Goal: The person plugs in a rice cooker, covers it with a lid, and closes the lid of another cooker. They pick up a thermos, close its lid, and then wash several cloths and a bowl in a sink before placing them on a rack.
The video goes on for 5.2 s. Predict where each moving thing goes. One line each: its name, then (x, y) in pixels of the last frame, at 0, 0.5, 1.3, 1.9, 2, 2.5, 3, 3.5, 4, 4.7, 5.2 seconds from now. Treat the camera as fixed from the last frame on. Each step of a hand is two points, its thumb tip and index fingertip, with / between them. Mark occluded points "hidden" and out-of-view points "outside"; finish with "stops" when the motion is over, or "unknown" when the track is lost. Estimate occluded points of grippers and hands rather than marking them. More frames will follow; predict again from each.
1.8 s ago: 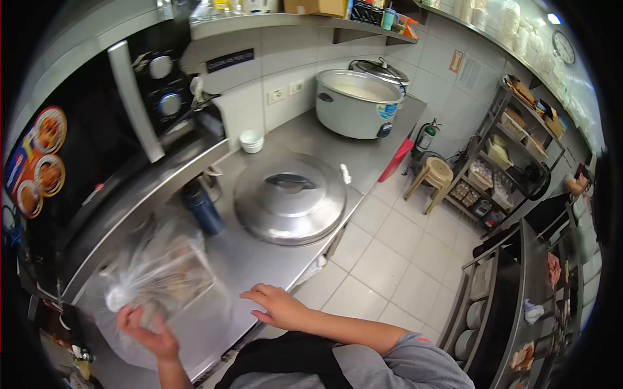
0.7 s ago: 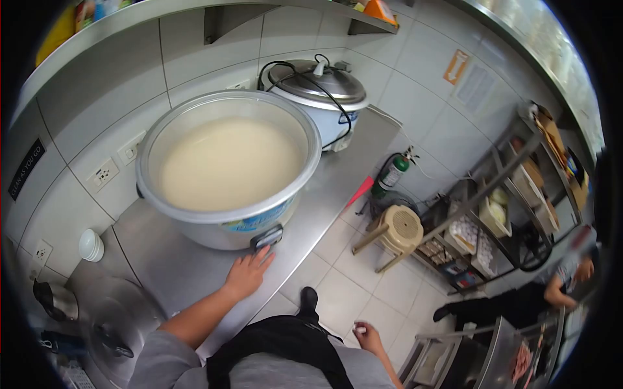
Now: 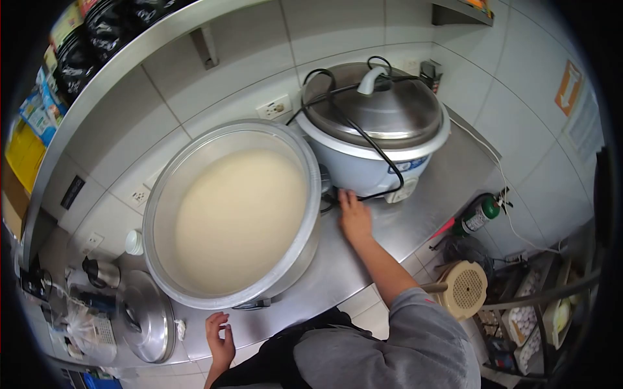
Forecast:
large grey rice cooker: (234, 216) (234, 216) (235, 216) (218, 224) (218, 224) (225, 221) (242, 236) (254, 239) (248, 240) (243, 239) (241, 237)
thick black power cord with plug: (365, 134) (417, 138) (334, 110) stops
left hand: (228, 325)/(228, 315) (136, 286)/(149, 274) (166, 271)/(160, 255) (154, 254)/(157, 247) (161, 239)/(165, 234) (174, 209)/(184, 198) (180, 234)/(187, 224) (157, 259)/(162, 251) (128, 281)/(137, 271) (145, 251)/(159, 250) (149, 253)/(143, 242)
right hand: (343, 213)/(345, 190) (434, 258)/(448, 262) (323, 211)/(328, 204) (271, 274)/(277, 262) (195, 293)/(202, 283) (203, 312)/(194, 300) (216, 339)/(204, 318) (326, 152)/(328, 150) (335, 209)/(335, 196) (321, 193)/(323, 187) (338, 201)/(341, 188)

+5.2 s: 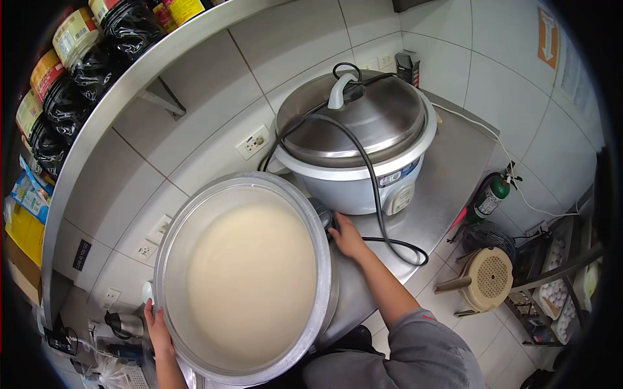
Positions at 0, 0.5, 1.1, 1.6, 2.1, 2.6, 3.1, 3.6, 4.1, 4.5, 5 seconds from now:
thick black power cord with plug: (368, 165) (394, 177) (207, 105) (186, 168) (188, 182) (96, 230) (150, 361) (174, 349) (190, 326) (189, 322) (183, 306)
left hand: (158, 307)/(151, 297) (155, 309)/(152, 298) (156, 318)/(139, 301) (158, 203)/(159, 198) (152, 222)/(151, 222) (144, 276)/(139, 261) (116, 318)/(126, 312) (135, 280)/(144, 281) (142, 256)/(151, 260) (145, 255)/(153, 258) (144, 252)/(153, 255)
right hand: (334, 225)/(335, 210) (459, 265)/(442, 239) (167, 188)/(172, 202) (226, 118)/(220, 130) (300, 112)/(273, 120) (107, 197)/(109, 214) (122, 324)/(133, 323) (155, 318)/(160, 318) (318, 327)/(331, 342) (313, 315)/(325, 332) (312, 307)/(327, 325)

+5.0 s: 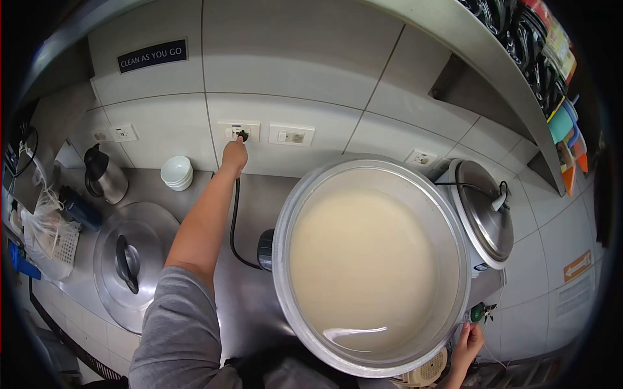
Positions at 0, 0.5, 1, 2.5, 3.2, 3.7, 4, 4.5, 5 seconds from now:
thick black power cord with plug: (234, 229) (230, 212) stops
large steel lid with black handle: (134, 265) (134, 265) (134, 265) (134, 265) (134, 265) (144, 266) (136, 269) (361, 235) (379, 219)
left hand: (240, 133)/(245, 146) (233, 140)/(221, 135) (290, 305)/(296, 294) (305, 311)/(308, 303) (299, 308)/(301, 303) (132, 266)/(113, 251) (108, 274)/(96, 248) (405, 202)/(401, 165) (430, 197)/(432, 173)
right hand: (467, 321)/(465, 334) (462, 334)/(455, 339) (393, 327)/(385, 318) (339, 328)/(332, 321) (328, 341)/(326, 339) (329, 339)/(328, 337) (330, 339)/(328, 338) (331, 338)/(330, 336) (338, 340)/(336, 336)

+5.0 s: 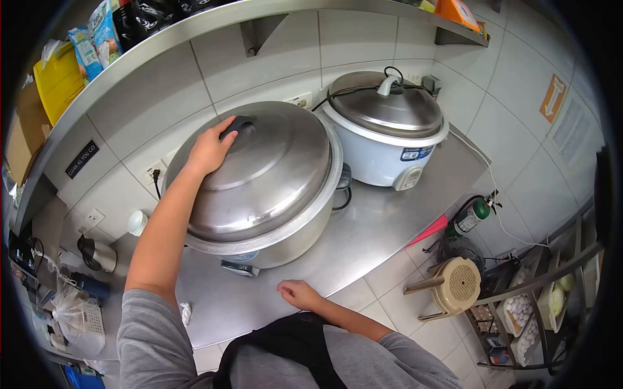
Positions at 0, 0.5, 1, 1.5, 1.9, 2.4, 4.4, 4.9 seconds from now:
small steel lid with white handle: (386, 103) (386, 103) (379, 103) (387, 87) (386, 108) (377, 101) stops
left hand: (235, 129)/(233, 112) (228, 148)/(217, 123) (226, 148)/(219, 128) (231, 146)/(225, 129) (221, 168)/(206, 152) (307, 353)/(286, 354) unknown
right hand: (282, 290)/(279, 287) (321, 266)/(316, 264) (386, 82)/(378, 77) (392, 60)/(385, 57) (386, 85)/(384, 82) (396, 91)/(379, 79) unknown

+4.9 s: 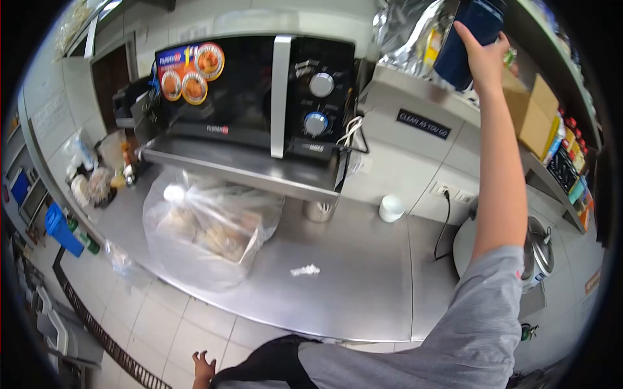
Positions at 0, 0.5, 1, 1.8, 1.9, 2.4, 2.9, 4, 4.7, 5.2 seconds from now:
dark blue water bottle: (469, 41) (428, 41) (428, 41) (428, 41) (428, 41) (428, 41) hidden hidden hidden hidden
steel thermos jug with black top and handle: (319, 209) (319, 209) (319, 209) (316, 204) (317, 205) (306, 246) (248, 299) (214, 277) (162, 263) (102, 256)
round black thermos stopper: hidden hidden hidden hidden hidden (293, 233) (177, 254) (117, 218) (113, 236) (65, 231)
left hand: (214, 360)/(204, 350) outside outside (138, 330)/(136, 323) (137, 325)/(135, 319) (167, 265)/(173, 262) (178, 267)/(191, 253) (110, 224)/(138, 215) (109, 258)/(112, 237) (72, 247)/(72, 225)
right hand: (457, 22)/(494, 32) (436, 54)/(478, 50) (242, 295)/(241, 289) (316, 195)/(327, 196) (320, 191)/(331, 190) (293, 247)/(302, 259) (209, 305)/(224, 323) (167, 291)/(187, 298) (125, 262)/(135, 253) (83, 248)/(88, 242)

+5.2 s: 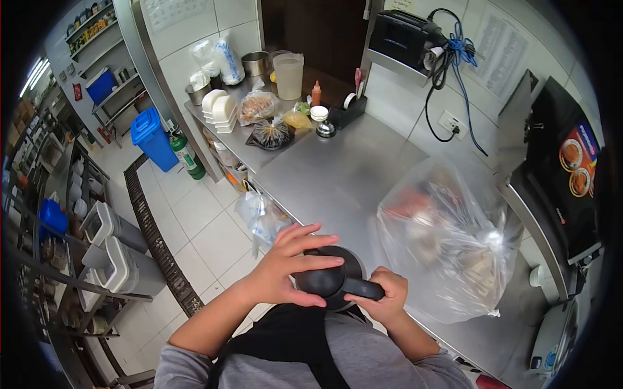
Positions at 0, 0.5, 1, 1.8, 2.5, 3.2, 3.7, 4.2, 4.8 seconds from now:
steel thermos jug with black top and handle: (333, 277) (284, 159) (237, 121) (226, 97) hidden hidden hidden hidden hidden
round black thermos stopper: (319, 272) (276, 154) (231, 117) (224, 92) hidden hidden hidden hidden hidden
left hand: (324, 299)/(340, 259) (280, 181)/(273, 134) (239, 133)/(228, 104) (220, 112)/(215, 87) (114, 189)/(110, 182) (90, 162)/(89, 159) (81, 150)/(81, 148) (87, 128)/(87, 126) (88, 115)/(89, 114)
right hand: (344, 294)/(367, 288) (287, 170)/(301, 172) (238, 130)/(248, 129) (226, 167)/(229, 158) (206, 177)/(207, 176) (137, 145)/(137, 146) (131, 140)/(133, 141) (122, 123)/(123, 124) (111, 110)/(112, 110)

